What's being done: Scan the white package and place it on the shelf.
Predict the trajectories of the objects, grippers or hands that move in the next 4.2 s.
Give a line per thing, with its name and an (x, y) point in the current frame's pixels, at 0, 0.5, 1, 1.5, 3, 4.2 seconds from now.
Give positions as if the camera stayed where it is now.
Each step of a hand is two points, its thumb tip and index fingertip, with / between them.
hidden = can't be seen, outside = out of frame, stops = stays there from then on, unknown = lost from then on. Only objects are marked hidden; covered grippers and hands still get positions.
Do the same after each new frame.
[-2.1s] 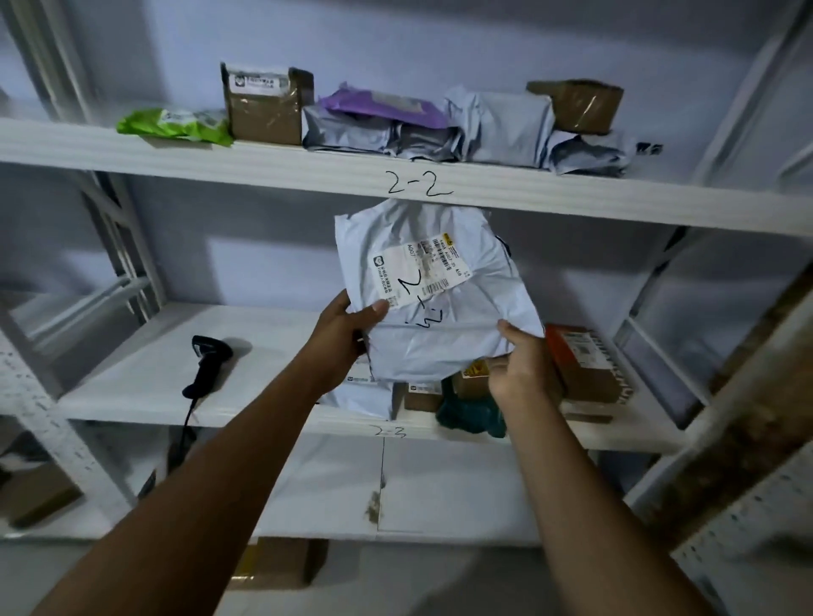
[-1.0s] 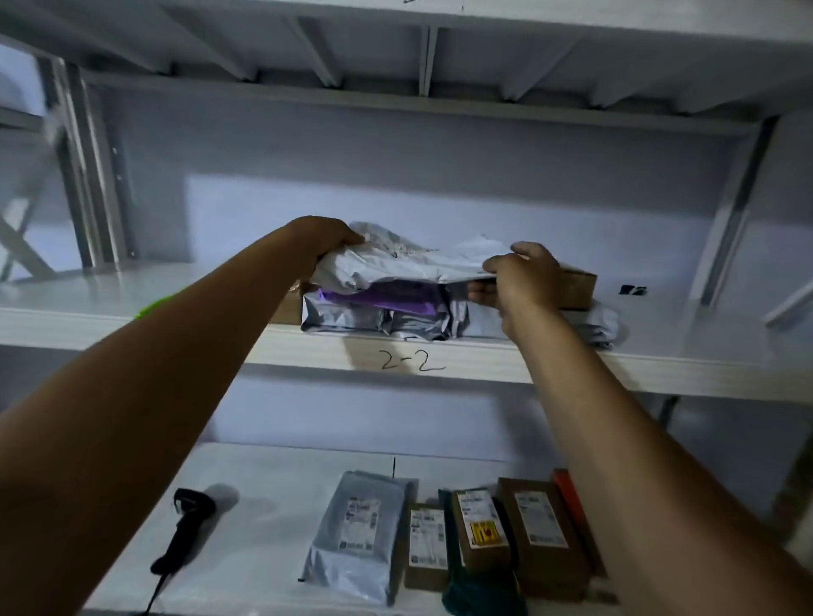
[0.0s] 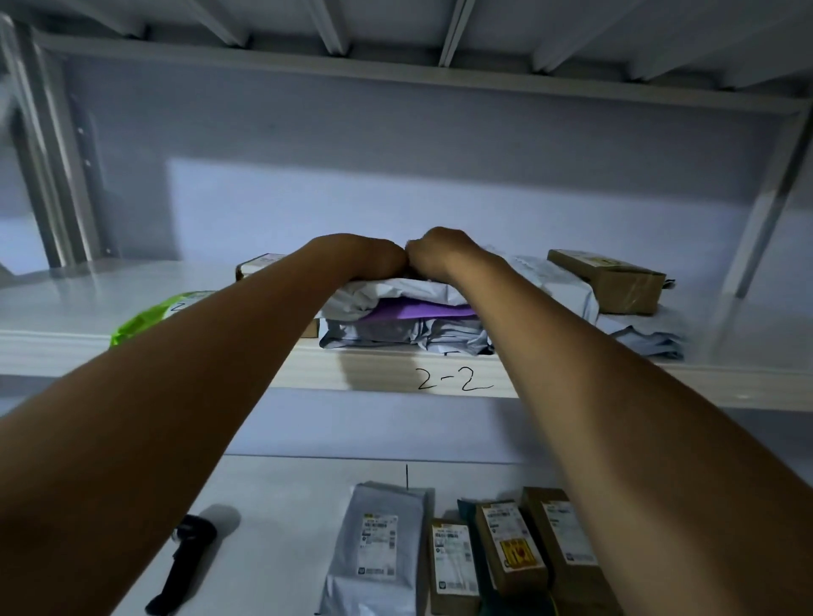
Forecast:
crumpled white mailer with handwriting: (396, 291) (393, 300) (428, 289) (428, 289) (428, 289) hidden
smooth white mailer with shipping label: (376, 550) (376, 550) (376, 550) (376, 550) (376, 550) (367, 531)
left hand: (405, 269)/(394, 292) (403, 263)/(402, 286) (398, 234)/(393, 239) (395, 242)/(391, 240) (361, 513)/(341, 513) (325, 566)/(321, 561)
right hand: (417, 248)/(422, 263) (420, 273)/(414, 273) (452, 236)/(446, 243) (457, 252)/(454, 260) (436, 511)/(439, 513) (377, 547)/(375, 552)

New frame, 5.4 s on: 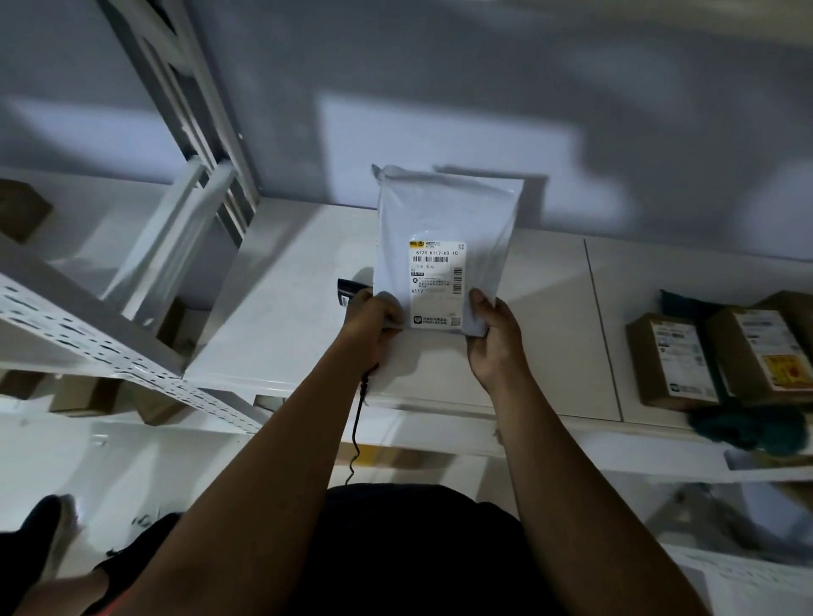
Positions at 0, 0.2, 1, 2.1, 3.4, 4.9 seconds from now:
smooth white mailer with shipping label: (442, 251) (463, 253) (457, 310) (462, 313) (459, 312) (687, 296)
black barcode scanner: (352, 293) (352, 293) (404, 273) (429, 261) (425, 250) (382, 316)
left hand: (397, 321)/(395, 307) (394, 311)/(399, 293) (418, 268)/(426, 272) (441, 246)/(459, 254) (449, 239)/(453, 249) (635, 366)/(588, 370)
right hand: (460, 293)/(461, 292) (479, 299)/(474, 294) (474, 323)/(478, 342) (480, 326)/(489, 341) (476, 323)/(478, 336) (705, 353)/(685, 343)

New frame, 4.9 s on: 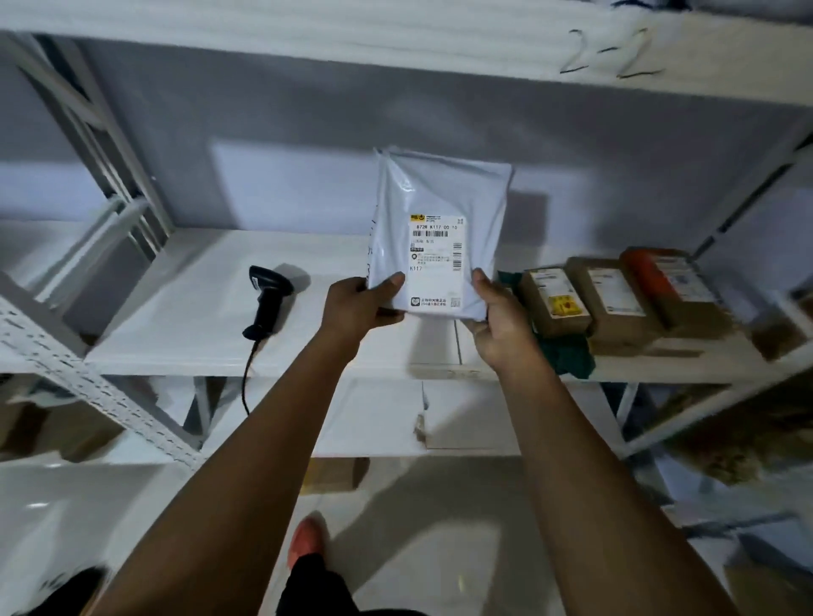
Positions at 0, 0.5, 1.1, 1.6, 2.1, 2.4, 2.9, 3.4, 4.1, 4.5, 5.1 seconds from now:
smooth white mailer with shipping label: (436, 234) (649, 254) outside outside hidden outside outside outside outside outside outside
left hand: (403, 280)/(391, 298) (604, 338)/(557, 345) (791, 255)/(688, 260) outside/(723, 93) outside outside outside outside outside outside outside
right hand: (464, 276)/(460, 275) (689, 319)/(663, 312) outside outside outside outside outside outside outside outside outside

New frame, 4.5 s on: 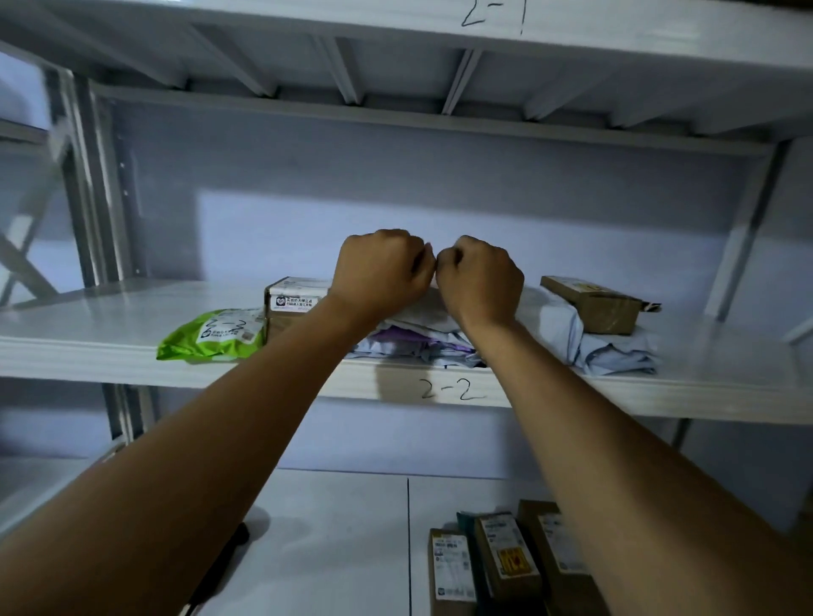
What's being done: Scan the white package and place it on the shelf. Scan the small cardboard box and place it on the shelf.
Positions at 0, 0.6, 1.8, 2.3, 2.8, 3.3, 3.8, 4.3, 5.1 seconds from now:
black barcode scanner: (226, 559) (226, 559) (226, 559) (226, 559) (226, 559) (226, 559) (224, 539) (216, 530) (231, 480)
small cardboard box with white label: (452, 572) (452, 572) (452, 572) (452, 572) (443, 575) (334, 514) (276, 543) (274, 554) (281, 555)
left hand: (418, 249)/(401, 273) (434, 312)/(410, 345) (408, 467)/(378, 476) (433, 547)/(421, 554) (452, 590)/(435, 591) (331, 527)/(330, 528) (217, 578)/(217, 560) (220, 540)/(222, 542) (226, 480)/(237, 484)
right hand: (456, 250)/(457, 272) (493, 323)/(500, 348) (461, 484)/(469, 497) (458, 545)/(465, 553) (461, 555)/(462, 566) (343, 522)/(340, 534) (259, 557)/(262, 562) (255, 563)/(258, 567) (254, 562)/(263, 570)

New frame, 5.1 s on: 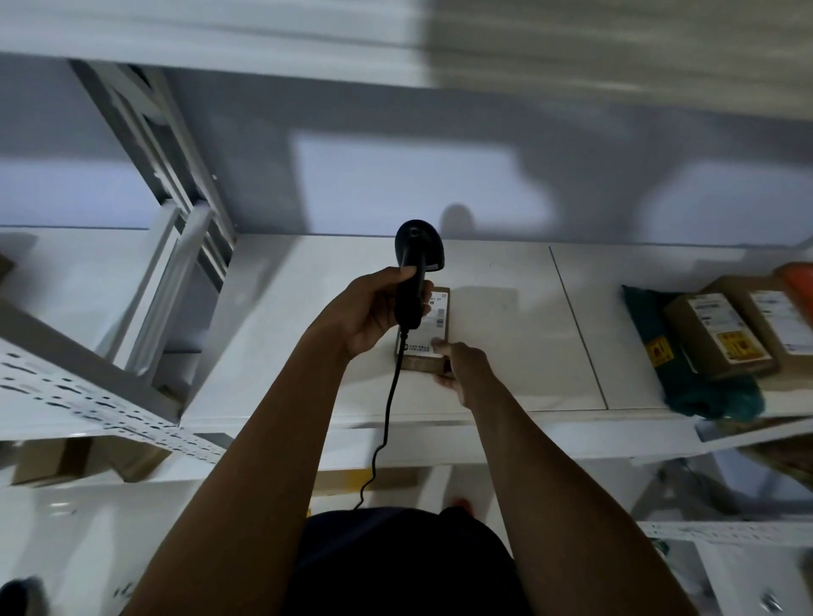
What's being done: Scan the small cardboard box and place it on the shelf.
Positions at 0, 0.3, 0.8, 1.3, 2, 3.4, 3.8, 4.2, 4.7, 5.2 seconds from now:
black barcode scanner: (414, 272) (415, 275) (423, 260) (419, 271) (415, 274) (364, 315) stops
small cardboard box with white label: (427, 329) (427, 331) (425, 333) (425, 334) (426, 328) (790, 295) outside hidden hidden outside
left hand: (412, 274)/(426, 277) (415, 278)/(429, 280) (424, 265)/(437, 271) (420, 272)/(432, 277) (410, 274)/(426, 277) (714, 332)/(703, 317) outside outside unknown
right hand: (426, 347)/(432, 352) (428, 348)/(434, 354) (429, 346)/(433, 351) (429, 347)/(434, 352) (426, 345)/(433, 353) (750, 343)/(746, 328) outside outside unknown

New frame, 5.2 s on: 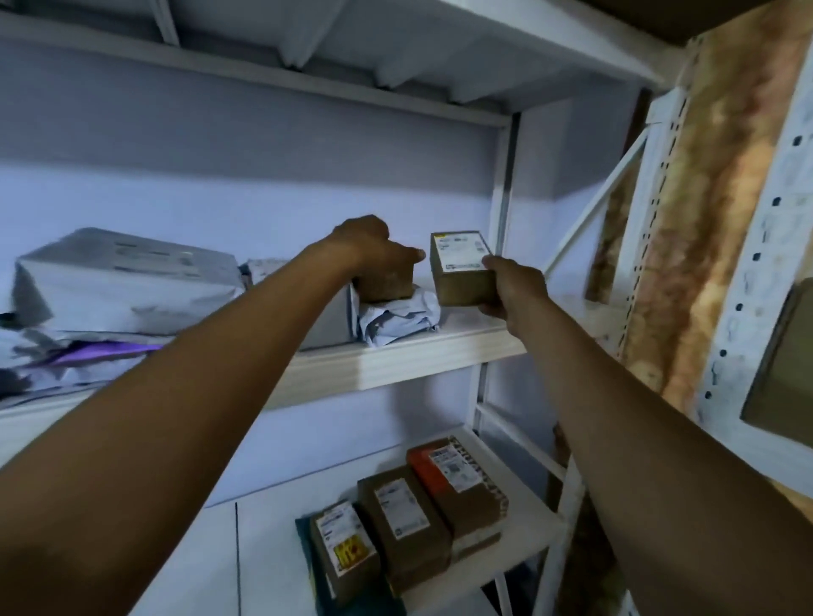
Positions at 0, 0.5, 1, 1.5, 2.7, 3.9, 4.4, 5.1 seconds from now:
small cardboard box with white label: (461, 267) (449, 287) (463, 286) (463, 286) hidden hidden hidden hidden
small cardboard box with yellow sticker: (346, 546) (346, 546) (346, 546) (346, 546) (196, 552) outside outside outside
left hand: (423, 249)/(386, 253) (413, 257)/(391, 266) (449, 279)/(429, 313) (394, 411)/(379, 445) (204, 572)/(176, 574) outside outside outside
right hand: (480, 259)/(484, 268) (465, 269)/(464, 289) (464, 271)/(463, 274) (410, 383)/(419, 404) (209, 560)/(222, 540) outside outside outside

